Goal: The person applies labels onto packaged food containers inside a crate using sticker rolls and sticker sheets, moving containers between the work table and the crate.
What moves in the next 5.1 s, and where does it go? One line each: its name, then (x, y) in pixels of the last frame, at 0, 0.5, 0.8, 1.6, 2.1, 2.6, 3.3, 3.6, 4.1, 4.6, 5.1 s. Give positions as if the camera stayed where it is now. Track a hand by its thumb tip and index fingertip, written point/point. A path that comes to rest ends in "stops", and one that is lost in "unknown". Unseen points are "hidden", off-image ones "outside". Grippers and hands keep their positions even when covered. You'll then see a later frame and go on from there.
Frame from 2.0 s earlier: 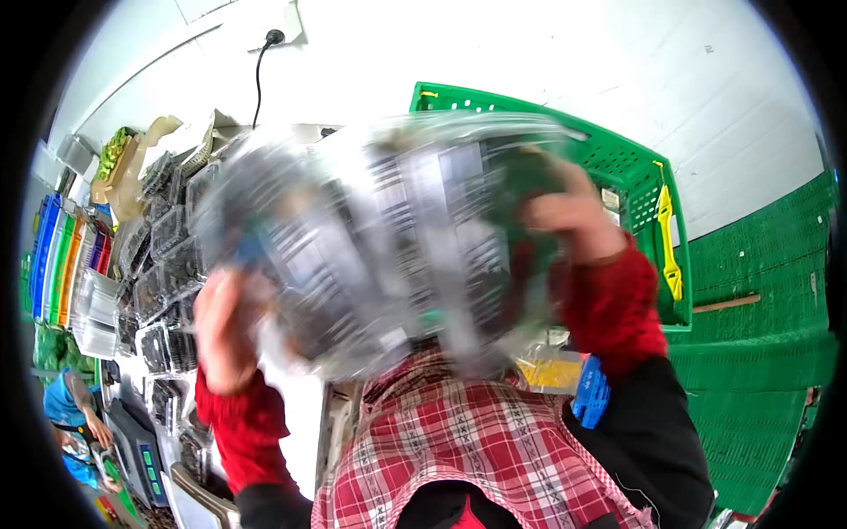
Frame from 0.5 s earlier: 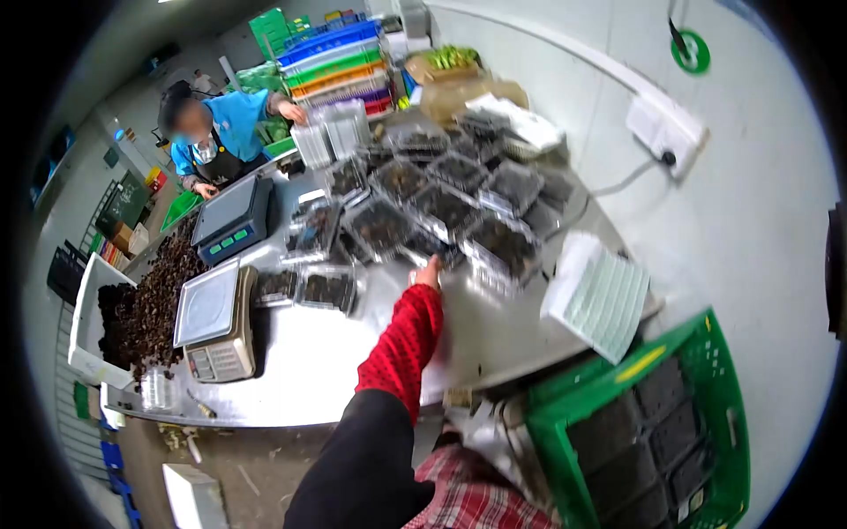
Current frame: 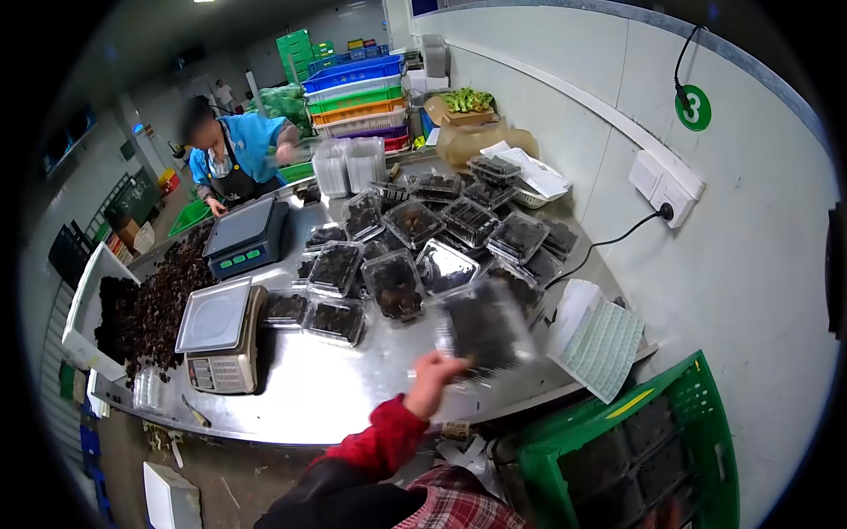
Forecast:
strip of green and white labels: hidden hidden (446, 442) (543, 490) (563, 491) (526, 455) (577, 488) (580, 485) (602, 474) (613, 488) (625, 519)
small green sticker: hidden hidden hidden (470, 501) (497, 509) (503, 495) (511, 475) (506, 478) (532, 486) (549, 494) (586, 515)
left hand: (468, 363)/(463, 365) (582, 497)/(586, 491) (458, 447)/(455, 453) (530, 495)/(530, 486) (553, 502)/(569, 490) (523, 467)/(532, 460) (571, 490)/(571, 485) (562, 491)/(562, 489) (587, 483)/(594, 473) (596, 500)/(604, 492) (624, 522)/(636, 513)
right hand: (655, 514)/(675, 496) outside (697, 526)/(695, 526) (586, 514)/(611, 484) (565, 506)/(587, 486) (618, 460)/(617, 461) (602, 487)/(608, 480) (665, 415)/(675, 408) (608, 481)/(616, 467) (675, 461)/(689, 452) (641, 520)/(647, 510)

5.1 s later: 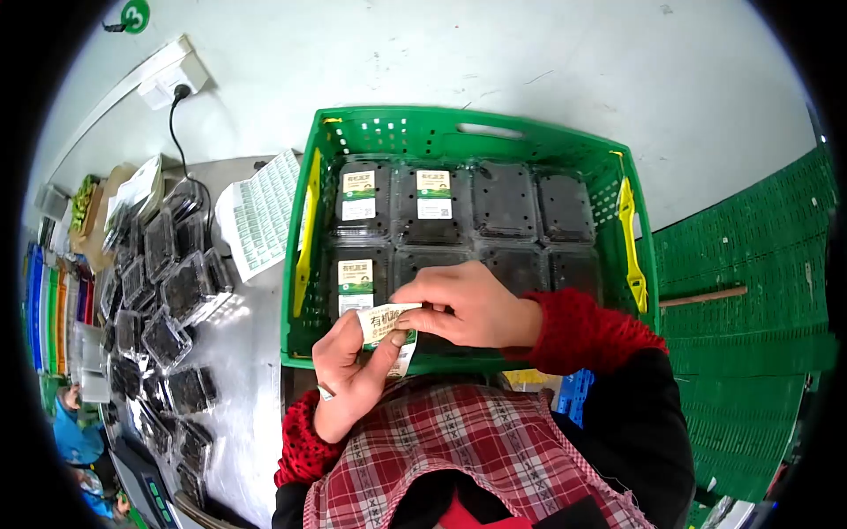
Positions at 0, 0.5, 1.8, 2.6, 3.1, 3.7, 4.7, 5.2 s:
strip of green and white labels: (389, 333) (421, 304) (468, 313) (496, 317) (442, 324) (445, 366) (342, 411) (295, 386)
green and white product label: hidden hidden (490, 295) (552, 296) (582, 296) stops
green and white product label: hidden hidden hidden (525, 299) (526, 282) (509, 293) stops
small green sticker: (326, 391) (359, 384) (420, 365) (444, 383) (393, 407) (391, 430) (289, 473) (295, 435)
left hand: (396, 334)/(392, 314) (415, 330)/(418, 315) (484, 319)/(488, 297) (501, 343)/(511, 326) (453, 356)/(453, 346) (451, 378)/(447, 366) (302, 424)/(302, 433) (287, 406)/(276, 405)
right hand: (410, 310)/(400, 298) (501, 187)/(518, 162) (500, 300)/(493, 281) (545, 303)/(539, 273) (529, 276)/(533, 260) (463, 361)/(454, 352) (289, 415)/(278, 410) (260, 404)/(243, 394)

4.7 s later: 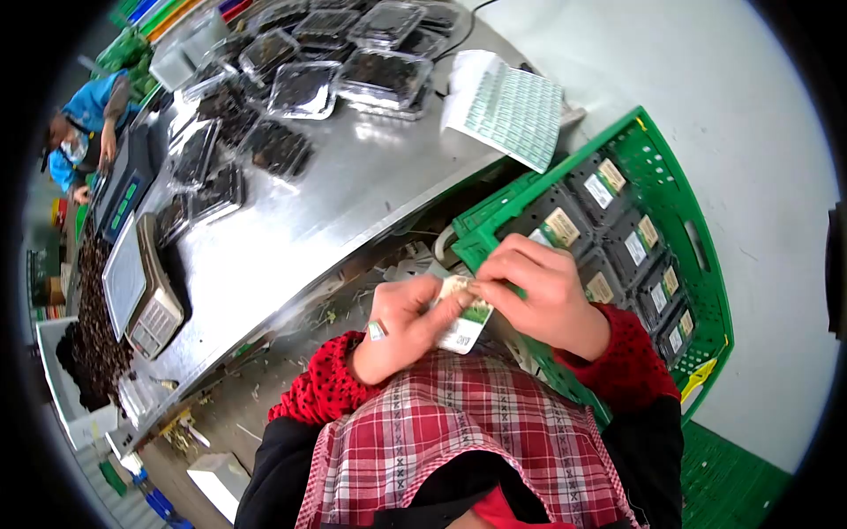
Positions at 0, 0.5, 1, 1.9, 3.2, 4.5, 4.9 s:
strip of green and white labels: (462, 315) (378, 239) hidden hidden (397, 258) stops
sheet of small green stickers: (506, 108) (506, 108) (506, 108) (505, 103) (610, 114) (594, 182) (494, 130)
small green sticker: (377, 329) (356, 283) (412, 196) hidden hidden hidden hidden
left hand: (464, 302)/(442, 307) (381, 254)/(368, 243) (440, 173)/(423, 150) (477, 82)/(481, 82) outside (620, 62)/(607, 74) outside
right hand: (481, 287)/(485, 275) (416, 239)/(413, 214) (424, 204)/(433, 195) (628, 140)/(645, 135) (709, 169)/(722, 141) (688, 239)/(707, 226) (672, 247)/(666, 251)

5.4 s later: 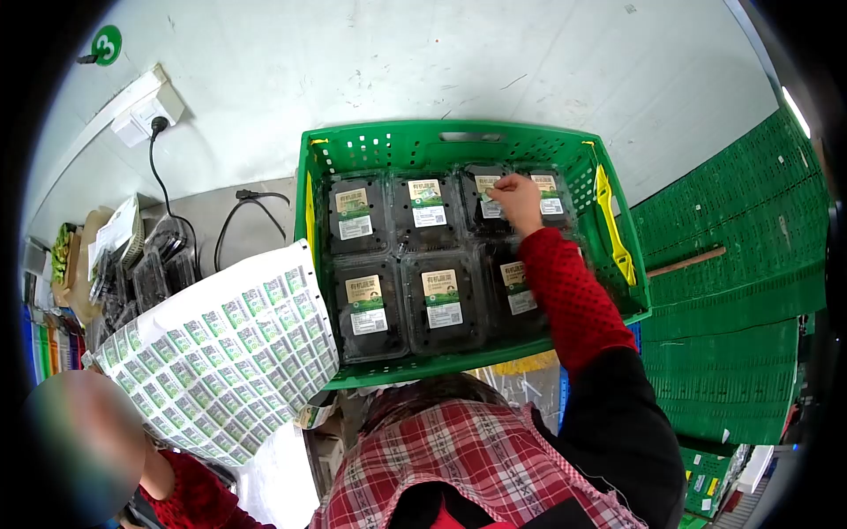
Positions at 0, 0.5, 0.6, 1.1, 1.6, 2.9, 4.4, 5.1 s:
sheet of small green stickers: (222, 354) (263, 332) (281, 336) (356, 323) (337, 371) (329, 366) (276, 313) (237, 303)
left hand: (90, 375)/(93, 357) (87, 357)/(92, 333) (89, 347)/(96, 323) (151, 283)/(155, 255) (290, 362)/(287, 348) (287, 339)/(281, 332) (150, 318)/(153, 307) (154, 365)/(137, 349)
right hand: (488, 188)/(497, 185) (547, 189)/(554, 179) (549, 192)/(558, 178) (574, 263)/(576, 242) (388, 332)/(366, 306) (365, 338)/(364, 312) (515, 261)/(516, 267) (436, 288)/(450, 278)

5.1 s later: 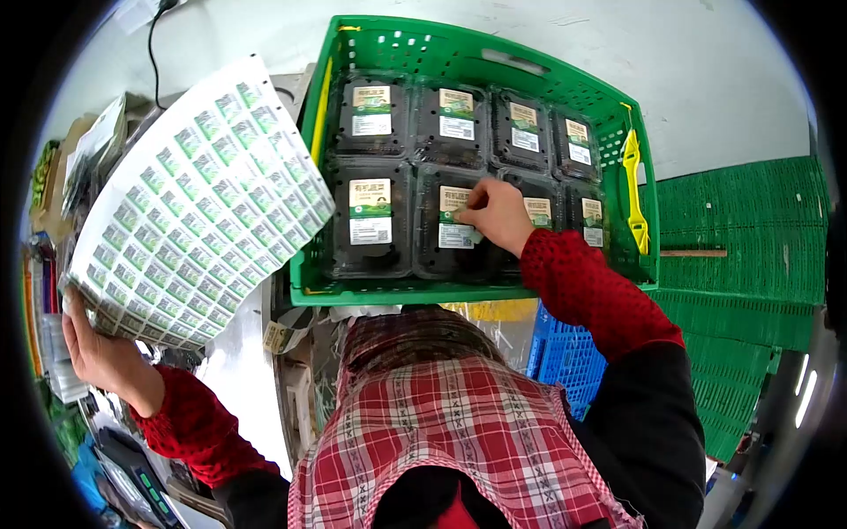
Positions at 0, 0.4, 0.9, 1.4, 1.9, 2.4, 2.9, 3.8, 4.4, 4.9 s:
sheet of small green stickers: (196, 212) (189, 171) (219, 146) stops
pair of filled clear containers: hidden hidden (157, 383) (138, 353) (173, 346) (199, 398) (217, 405) (462, 90) (418, 93) (418, 93)
pair of filled clear containers: hidden hidden (125, 277) (156, 265) (167, 280) (182, 329) (205, 354) (573, 122) (560, 118) (568, 126)
left hand: (90, 304)/(70, 285) (126, 235)/(133, 239) (152, 351)/(129, 365) (115, 366)/(123, 372) (156, 366)/(154, 362) (191, 422)/(196, 425) (214, 436)/(210, 424) (448, 67)/(434, 81) (369, 116)/(346, 102) (143, 425)/(135, 447)
right hand: (458, 216)/(475, 207) (382, 206)/(390, 188) (196, 337)/(173, 321) (137, 259)/(137, 230) (147, 273)/(153, 255) (163, 334)/(173, 317) (173, 364)/(187, 343) (600, 110)/(595, 119) (615, 121)/(624, 115) (145, 344)/(129, 320)

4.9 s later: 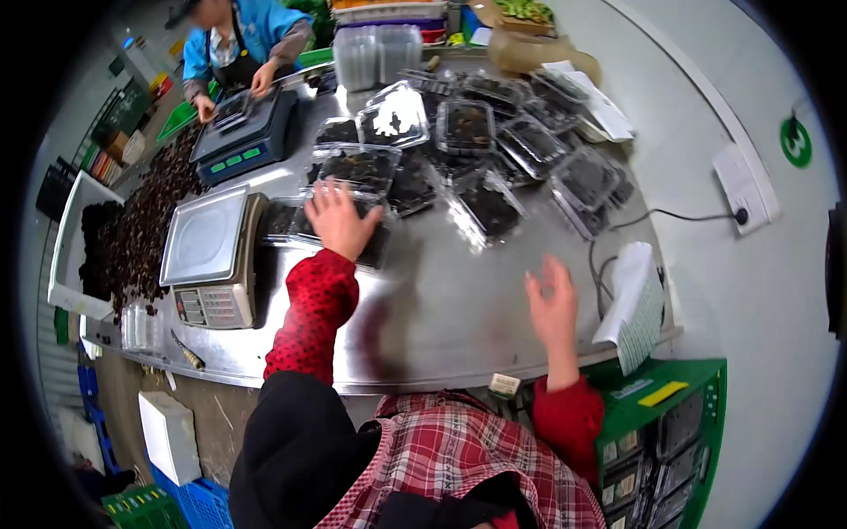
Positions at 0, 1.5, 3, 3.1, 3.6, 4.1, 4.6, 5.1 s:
strip of green and white labels: (503, 386) (503, 386) hidden hidden hidden hidden (505, 388) (605, 485)
pair of filled clear containers: (347, 231) (370, 279) (593, 345) (654, 426) (637, 496) (631, 481) (633, 470) (633, 470)
pair of filled clear containers: (484, 208) (451, 232) (693, 508) (680, 520) outside outside outside outside
left hand: (377, 210)/(343, 186) (352, 254)/(334, 233) (563, 333)/(589, 328) (653, 413)/(661, 395) (653, 487)/(656, 470) (645, 452)/(662, 441) (492, 398)/(480, 392) (567, 487)/(573, 482)
right hand: (529, 280)/(548, 259) (489, 245)/(505, 241) (678, 490)/(685, 448) outside/(687, 508) outside outside outside (599, 493)/(627, 466)

